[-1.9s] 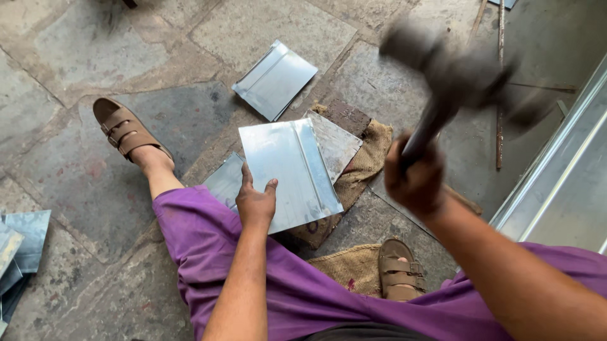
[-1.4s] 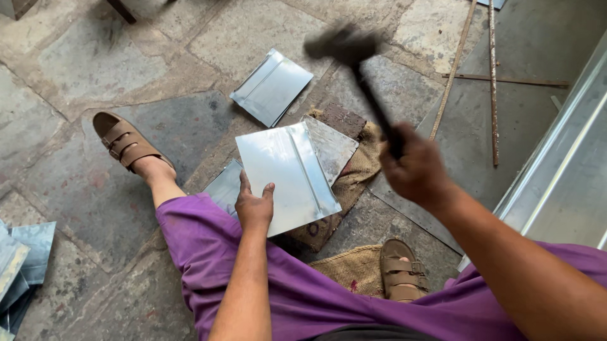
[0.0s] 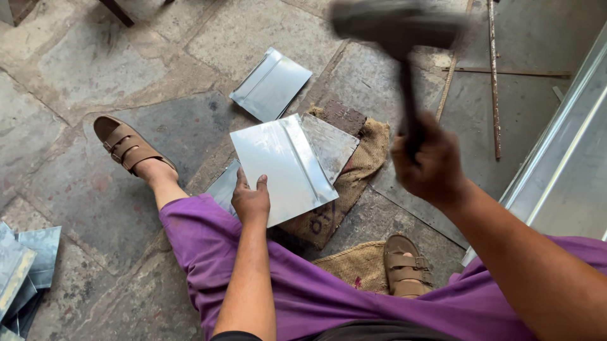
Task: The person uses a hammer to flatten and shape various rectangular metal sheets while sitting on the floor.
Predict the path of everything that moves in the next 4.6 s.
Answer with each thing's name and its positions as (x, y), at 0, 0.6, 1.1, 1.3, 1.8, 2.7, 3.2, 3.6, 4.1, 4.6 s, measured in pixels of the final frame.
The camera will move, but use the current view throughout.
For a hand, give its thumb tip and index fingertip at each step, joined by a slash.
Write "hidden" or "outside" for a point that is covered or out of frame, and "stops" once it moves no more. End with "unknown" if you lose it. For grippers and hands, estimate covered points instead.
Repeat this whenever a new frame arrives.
ball-peen hammer with dark handle: (405, 68) (366, 102) (356, 137) (417, 81) (354, 138) (438, 150) (377, 122) (386, 156) (371, 130) (468, 73)
galvanized metal sheet with a ridged edge: (283, 170) (280, 163) (279, 160) (278, 161) (277, 158) (277, 157) (276, 156) (277, 156) (279, 158) (304, 157)
left hand: (264, 176)/(241, 166) (260, 172)/(238, 163) (257, 166)/(238, 158) (257, 167)/(240, 160) (256, 164)/(237, 158) (254, 162)/(238, 158) (267, 166)/(236, 166) (272, 166)/(239, 168) (256, 165)/(249, 169) (264, 161)/(261, 158)
right hand: (395, 142)/(398, 141) (389, 155)/(390, 153) (381, 178)/(384, 167) (398, 146)/(402, 145) (386, 179)/(387, 168) (401, 167)/(404, 164) (380, 175)/(382, 171) (371, 168)/(371, 163) (368, 161)/(368, 154) (440, 103)/(442, 108)

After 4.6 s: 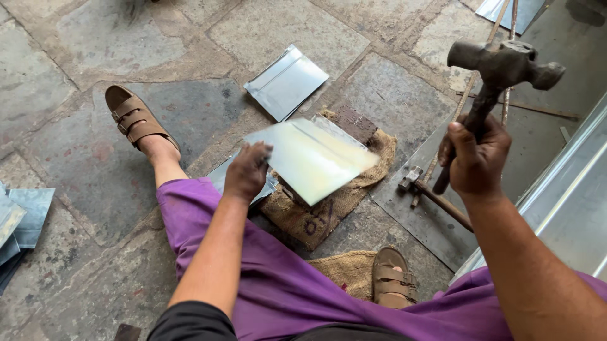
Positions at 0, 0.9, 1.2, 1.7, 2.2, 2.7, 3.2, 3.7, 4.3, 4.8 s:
ball-peen hammer with dark handle: (486, 99) (495, 103) (373, 162) (414, 158) (405, 127) (400, 117) (368, 128) (348, 153) (341, 156) (343, 176)
galvanized metal sheet with a ridged edge: (309, 157) (285, 151) (285, 151) (283, 151) (280, 150) (280, 150) (282, 152) (283, 152) stops
left hand: (270, 155)/(267, 152) (283, 161)/(253, 172) (282, 164)/(256, 175) (281, 165)/(254, 176) (277, 164)/(252, 174) (277, 164)/(251, 175) (277, 165)/(254, 176) (280, 164)/(251, 174) (279, 165)/(252, 175) (280, 169)/(253, 177)
right hand: (454, 125)/(454, 130) (449, 121)/(456, 121) (367, 167)/(367, 159) (376, 162)/(380, 165) (378, 150)/(381, 134) (377, 142)/(381, 131) (369, 159)/(371, 150) (359, 174)/(360, 165) (354, 180)/(352, 174) (352, 191)/(351, 176)

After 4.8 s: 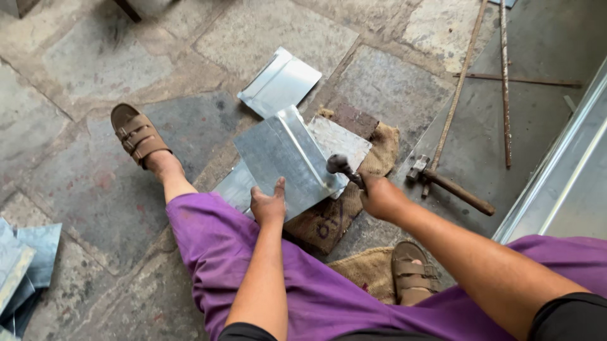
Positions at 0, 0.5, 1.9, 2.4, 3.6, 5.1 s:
ball-peen hammer with dark handle: (350, 174) (387, 167) (348, 158) (351, 174) (370, 161) (346, 126)
galvanized metal sheet with a ridged edge: (287, 162) (286, 163) (291, 164) (292, 166) (293, 167) (295, 172)
left hand: (285, 175)/(258, 187) (283, 175)/(259, 189) (287, 177)/(261, 188) (288, 178)/(262, 190) (288, 179)/(262, 191) (289, 185)/(266, 198)
right hand: (362, 189)/(358, 173) (372, 170)/(365, 155) (360, 176)/(359, 160) (358, 171)/(348, 161) (361, 162)/(360, 157) (361, 157)/(360, 151)

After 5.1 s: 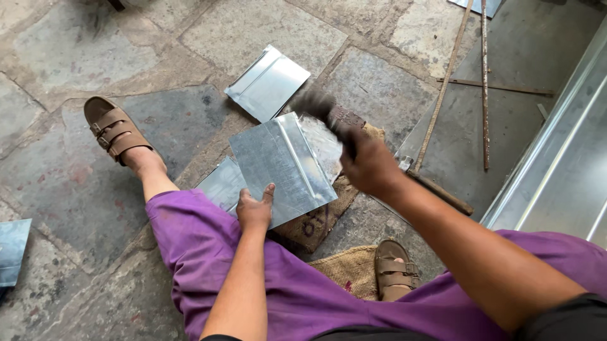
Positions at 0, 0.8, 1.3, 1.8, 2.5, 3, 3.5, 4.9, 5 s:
ball-peen hammer with dark handle: (334, 125) (416, 101) (366, 81) (338, 122) (362, 90) (333, 134) (332, 156) (363, 68) (417, 80)
galvanized metal sheet with a ridged edge: (282, 170) (280, 171) (283, 175) (286, 178) (286, 180) (286, 180) (286, 179) (288, 184) (288, 185)
left hand: (275, 183)/(252, 195) (274, 183)/(250, 194) (277, 187)/(255, 194) (277, 189)/(256, 192) (279, 191)/(256, 201) (278, 191)/(257, 199) (276, 189)/(243, 180) (278, 194)/(242, 179) (278, 195)/(243, 181)
right hand: (348, 156)/(347, 150) (375, 118)/(377, 119) (364, 120)/(365, 115) (350, 152)/(350, 149) (361, 125)/(363, 125) (351, 161)/(351, 154) (345, 171)/(347, 164) (361, 115)/(362, 116) (373, 113)/(375, 118)

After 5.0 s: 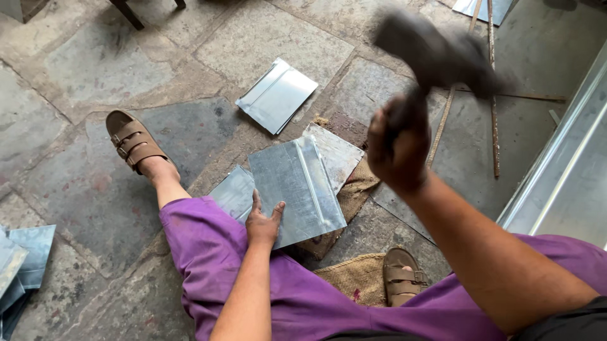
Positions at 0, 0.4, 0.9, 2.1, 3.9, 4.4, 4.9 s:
ball-peen hammer with dark handle: (419, 90) (338, 121) (337, 150) (343, 140) (405, 64) (349, 142) (354, 143)
galvanized metal sheet with a ridged edge: (296, 192) (295, 193) (296, 193) (296, 193) (313, 192) stops
left hand: (286, 203)/(253, 188) (285, 202)/(252, 186) (286, 203)/(253, 187) (286, 204)/(252, 189) (299, 202)/(270, 184) stops
right hand: (377, 122)/(379, 128) (354, 152)/(356, 145) (353, 175)/(353, 163) (351, 164)/(353, 156) (385, 109)/(387, 109) (366, 168)/(367, 158) (363, 160)/(362, 155)

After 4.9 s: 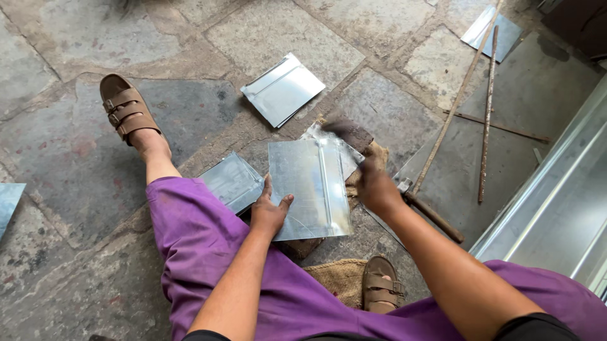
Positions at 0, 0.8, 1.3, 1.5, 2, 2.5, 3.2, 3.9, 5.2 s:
ball-peen hammer with dark handle: (356, 148) (348, 137) (342, 165) (357, 121) (344, 156) (348, 166) (344, 167) (354, 150) (352, 140)
galvanized metal sheet with a ridged edge: (307, 189) (309, 186) (309, 184) (309, 184) (309, 183) (309, 178) (308, 175) (307, 170) (305, 160)
left hand: (292, 196)/(265, 175) (293, 193)/(266, 173) (293, 191)/(266, 173) (293, 189)/(267, 170) (294, 187)/(267, 169) (293, 186)/(266, 170) (292, 181)/(263, 168) (291, 174)/(262, 161) (289, 164)/(260, 155)
right hand: (361, 165)/(361, 160) (363, 171)/(366, 164) (359, 181)/(360, 170) (369, 157)/(370, 155) (362, 183)/(365, 173) (363, 182)/(365, 176) (363, 188)/(364, 179) (368, 181)/(371, 173) (370, 176)/(372, 169)

